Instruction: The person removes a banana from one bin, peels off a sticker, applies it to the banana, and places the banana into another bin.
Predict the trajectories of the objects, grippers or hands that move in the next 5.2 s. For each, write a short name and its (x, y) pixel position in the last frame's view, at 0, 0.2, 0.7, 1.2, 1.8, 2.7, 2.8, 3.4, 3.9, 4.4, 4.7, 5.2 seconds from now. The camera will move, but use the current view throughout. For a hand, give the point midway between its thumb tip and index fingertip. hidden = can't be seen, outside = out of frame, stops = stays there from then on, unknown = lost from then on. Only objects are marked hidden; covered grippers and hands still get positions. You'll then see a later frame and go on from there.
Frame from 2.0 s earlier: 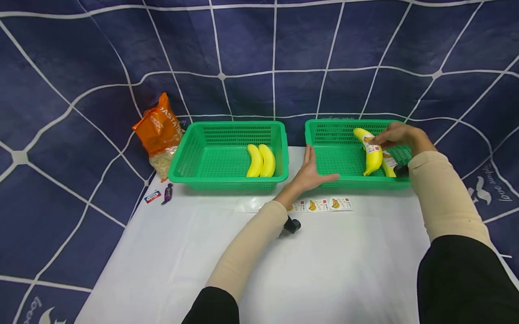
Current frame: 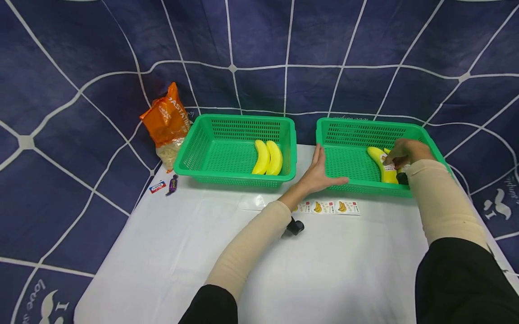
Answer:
left hand: (335, 161) (335, 161) (334, 160) (332, 158) (285, 155) (184, 154) (183, 157) (183, 159) unknown
right hand: (389, 165) (391, 164) (393, 160) (391, 162) (380, 160) (362, 179) (361, 180) (347, 176) (319, 163) (282, 150) (265, 142) (255, 140)

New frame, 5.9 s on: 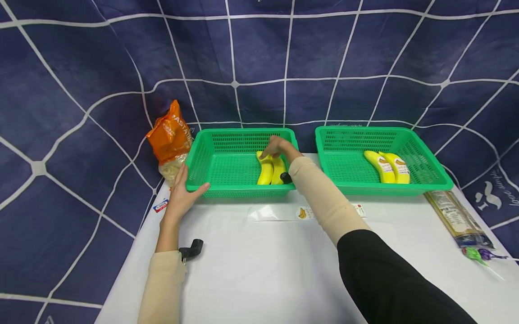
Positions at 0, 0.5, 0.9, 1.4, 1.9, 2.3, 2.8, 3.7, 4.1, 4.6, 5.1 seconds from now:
yellow banana: (266, 168) (264, 169) (263, 169) (262, 170) (264, 169) (263, 165) (267, 157) (310, 180) (324, 214) (326, 256) (327, 262)
right hand: (262, 153) (259, 161) (258, 163) (258, 162) (259, 160) (258, 155) (263, 144) (305, 168) (320, 204) (323, 246) (323, 252)

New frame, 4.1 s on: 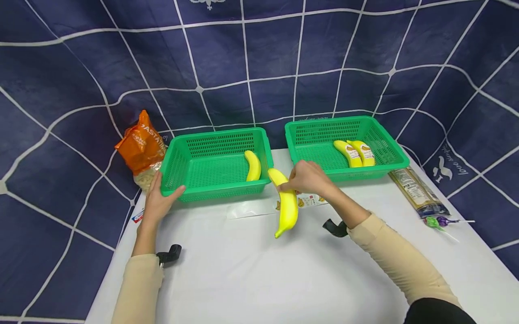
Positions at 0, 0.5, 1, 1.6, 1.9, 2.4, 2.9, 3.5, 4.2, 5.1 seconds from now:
yellow banana: (288, 202) (295, 242) (298, 248) stops
right hand: (283, 194) (291, 233) (293, 240) (294, 240) (293, 240) (292, 240) (291, 237) (279, 207) (268, 209) (267, 209)

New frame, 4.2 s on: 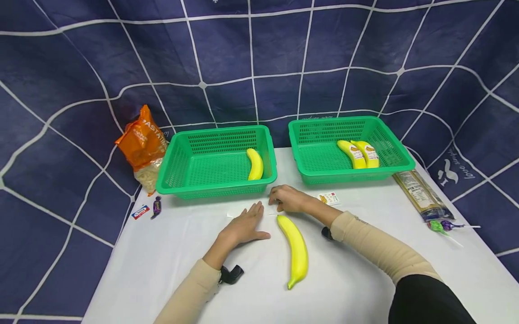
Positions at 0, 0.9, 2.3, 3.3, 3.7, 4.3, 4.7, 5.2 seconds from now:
white sticker with banana picture: hidden hidden (282, 208) (302, 205) (304, 208) (306, 215) (305, 226) (298, 241)
right hand: (270, 209) (269, 209) (275, 208) (298, 197) (303, 199) (304, 205) (302, 216) (293, 230)

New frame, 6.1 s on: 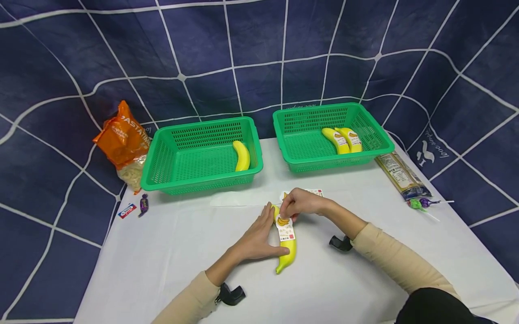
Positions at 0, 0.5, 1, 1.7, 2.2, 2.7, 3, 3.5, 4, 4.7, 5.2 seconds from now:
right hand: (280, 219) (278, 222) (280, 220) (278, 223) (283, 225) (292, 239) (298, 243) (295, 232) (293, 232) (285, 226) (286, 224)

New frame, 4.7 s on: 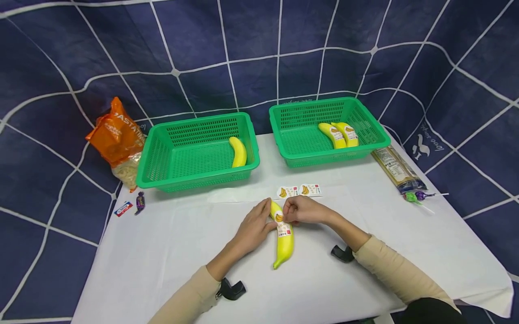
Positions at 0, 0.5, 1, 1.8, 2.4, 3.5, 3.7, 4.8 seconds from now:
yellow banana: (285, 233) (285, 234) (285, 234) (285, 235) (284, 234) (285, 236) (286, 236) (329, 210)
white sticker with banana picture: (282, 225) (283, 225) (282, 225) (282, 226) (282, 226) (283, 227) (284, 227) (325, 201)
left hand: (271, 213) (276, 224) unknown
right hand: (283, 221) (283, 220) (281, 220) (279, 224) (279, 224) (279, 225) (279, 225) (323, 196)

